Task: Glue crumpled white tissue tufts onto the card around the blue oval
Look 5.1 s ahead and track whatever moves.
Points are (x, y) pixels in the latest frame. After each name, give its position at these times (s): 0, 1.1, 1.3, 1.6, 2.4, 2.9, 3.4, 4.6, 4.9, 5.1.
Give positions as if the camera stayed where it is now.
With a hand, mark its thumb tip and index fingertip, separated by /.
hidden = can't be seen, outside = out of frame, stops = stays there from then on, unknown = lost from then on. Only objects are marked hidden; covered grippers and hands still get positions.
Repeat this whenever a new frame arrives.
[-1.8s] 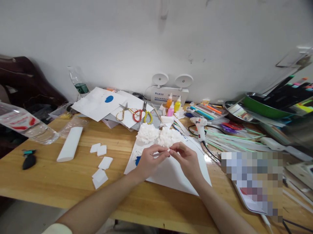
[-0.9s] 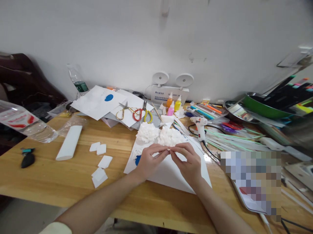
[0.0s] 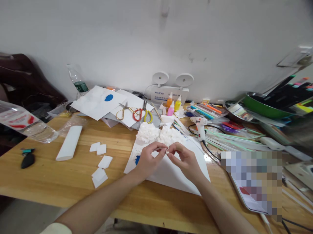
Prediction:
right hand: (169, 153)/(169, 154) (171, 149)/(170, 147) (172, 150)/(170, 150) (171, 150)/(172, 152) (170, 152)/(170, 153) (171, 151)/(169, 152) stops

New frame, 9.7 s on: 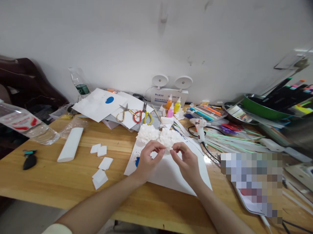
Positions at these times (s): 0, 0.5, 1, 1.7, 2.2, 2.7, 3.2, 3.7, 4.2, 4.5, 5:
left hand: (164, 150)/(167, 149) (165, 151)/(168, 149) (166, 151)/(170, 148) (166, 153)/(171, 148) (166, 154)/(171, 149) (168, 153)/(170, 150) (167, 150)/(169, 151) (169, 152)/(171, 154) (169, 152)/(171, 153) (167, 152)/(169, 152) (169, 153)/(172, 149)
right hand: (172, 150)/(173, 151) (171, 152)/(171, 152) (170, 152)/(171, 152) (170, 152)/(170, 153) (170, 152)/(170, 153) (170, 152)/(170, 152) (170, 153)/(171, 150) (168, 155)/(165, 150) (169, 155)/(166, 150) (170, 153)/(167, 148) (173, 151)/(169, 150)

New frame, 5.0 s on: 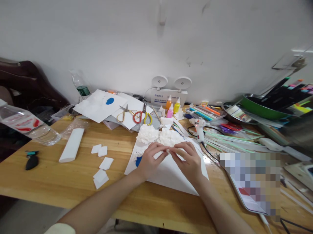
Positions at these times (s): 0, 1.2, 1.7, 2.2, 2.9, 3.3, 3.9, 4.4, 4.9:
small crumpled white tissue tuft: (168, 151) (170, 149) (168, 150) (162, 146) stops
white hot glue gun: (200, 126) (200, 126) (199, 125) (212, 135) (194, 154) stops
left hand: (168, 153)/(171, 149) (169, 148)/(168, 149) (167, 150)/(166, 151) (161, 146)/(160, 148) (159, 146)/(159, 147) (160, 147)/(160, 147) stops
right hand: (172, 151)/(168, 150) (179, 147)/(178, 148) (194, 131)/(199, 132) (200, 133)/(198, 133) (186, 162)/(189, 167) unknown

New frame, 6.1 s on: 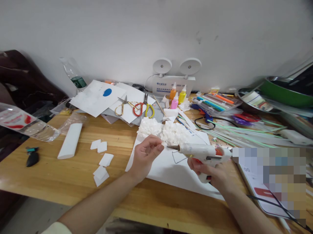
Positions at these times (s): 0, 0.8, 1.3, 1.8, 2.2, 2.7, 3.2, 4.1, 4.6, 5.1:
small crumpled white tissue tuft: (164, 145) (164, 147) (157, 141) (157, 140) (158, 143) (136, 129) (139, 152) stops
white hot glue gun: (205, 154) (210, 143) (206, 119) (209, 120) stops
left hand: (162, 146)/(164, 146) (162, 147)/(163, 148) (155, 141)/(156, 142) (154, 140)/(155, 141) (155, 142)/(157, 143) (135, 131)/(136, 130) (135, 153)/(138, 155) (137, 153)/(140, 156) (135, 153)/(141, 153) (142, 153)/(140, 153)
right hand: (194, 165)/(196, 168) (197, 149)/(197, 153) (198, 121)/(200, 121) (211, 131)/(211, 131) (167, 144)/(165, 147) (257, 120)/(254, 121) (222, 127)/(221, 121) (229, 125)/(225, 122) (232, 126)/(228, 121) (232, 126)/(229, 121)

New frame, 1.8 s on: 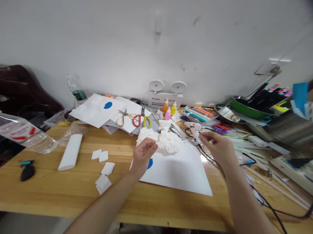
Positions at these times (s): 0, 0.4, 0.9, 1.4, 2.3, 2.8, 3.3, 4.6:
small crumpled white tissue tuft: (158, 144) (160, 147) (142, 136) (142, 158) stops
left hand: (156, 145)/(156, 146) (157, 146)/(158, 148) (141, 138)/(141, 137) (138, 159)/(140, 161) (139, 159)/(141, 163) (137, 160)/(142, 160) (143, 159)/(141, 160) (140, 160)/(140, 159)
right hand: (198, 138)/(198, 138) (165, 148)/(164, 151) (226, 128)/(225, 129) (204, 133)/(203, 129) (209, 132)/(206, 130) (211, 132)/(208, 129) stops

